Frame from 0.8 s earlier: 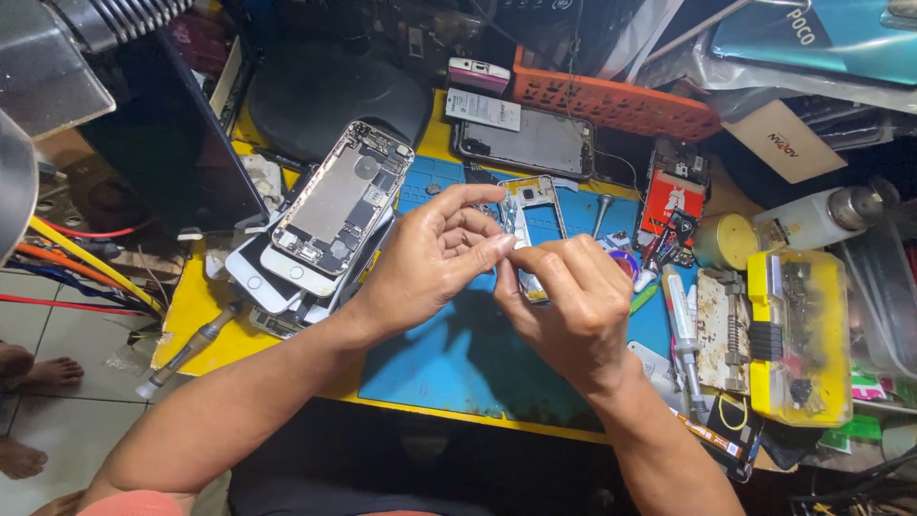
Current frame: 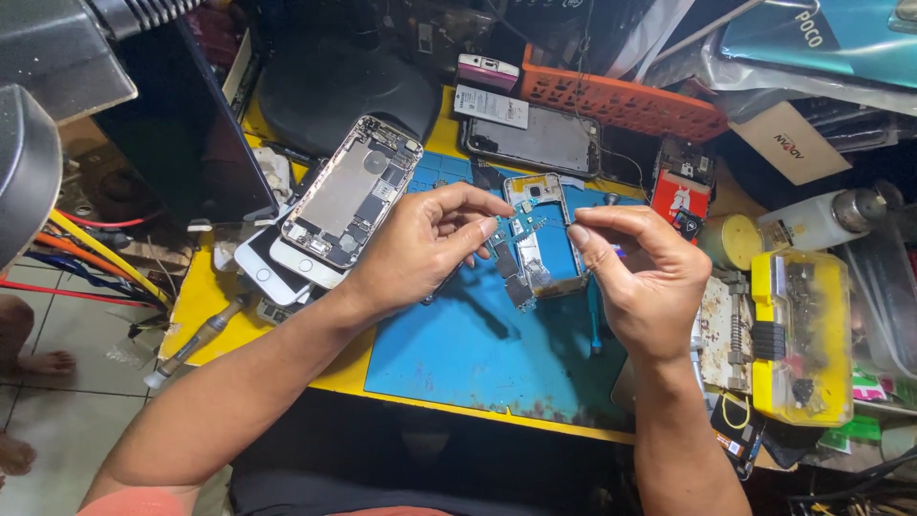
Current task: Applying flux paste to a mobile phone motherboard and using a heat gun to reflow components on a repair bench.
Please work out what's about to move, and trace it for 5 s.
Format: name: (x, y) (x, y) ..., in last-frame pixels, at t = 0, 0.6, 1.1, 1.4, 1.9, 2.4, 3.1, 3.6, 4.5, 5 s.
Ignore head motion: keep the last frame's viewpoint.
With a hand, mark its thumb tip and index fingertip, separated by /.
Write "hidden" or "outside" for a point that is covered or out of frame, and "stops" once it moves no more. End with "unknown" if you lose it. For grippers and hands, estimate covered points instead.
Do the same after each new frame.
teal phone motherboard: (516, 249) (498, 281) (507, 291) (504, 292) (504, 298) (504, 299) (505, 299) (502, 287) (500, 289) (533, 237)
left hand: (488, 222)/(505, 201) (510, 248)/(508, 233) (513, 277)/(520, 241) (509, 277)/(518, 248) (508, 283)/(520, 253) (508, 283)/(519, 255) (507, 280)/(517, 253) (506, 268)/(514, 238) (511, 262)/(514, 255) (508, 230)/(516, 220)
right hand: (576, 227)/(582, 213) (533, 259)/(526, 247) (534, 265)/(532, 249) (538, 268)/(535, 253) (538, 279)/(532, 264) (533, 282)/(529, 267) (527, 275)/(551, 257) (530, 264)/(529, 242) (533, 261)/(530, 262) (562, 242)/(568, 241)

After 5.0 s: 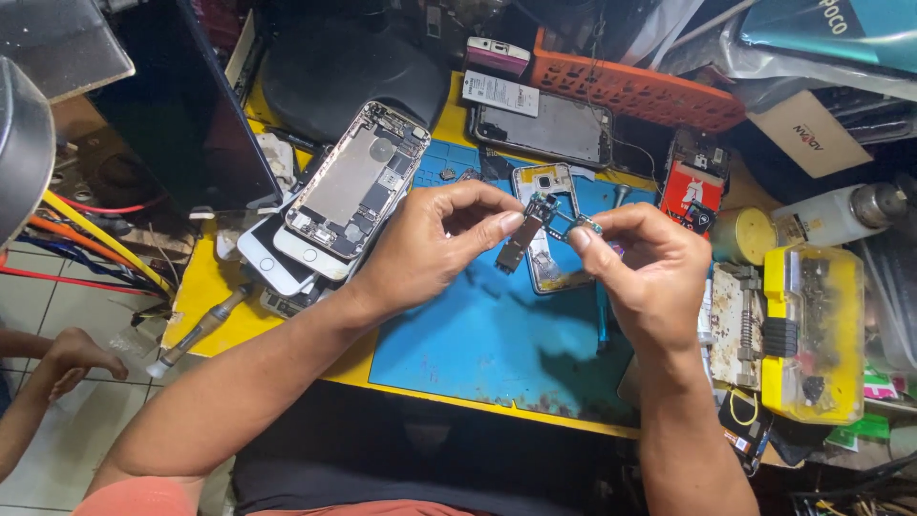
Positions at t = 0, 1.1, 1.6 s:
teal phone motherboard: (542, 226) (525, 208) (493, 267)
left hand: (517, 219)/(525, 209) (520, 237)/(521, 169) (494, 438)/(489, 353)
right hand: (572, 233)/(578, 231) (549, 237)/(562, 217) (523, 281)/(532, 262)

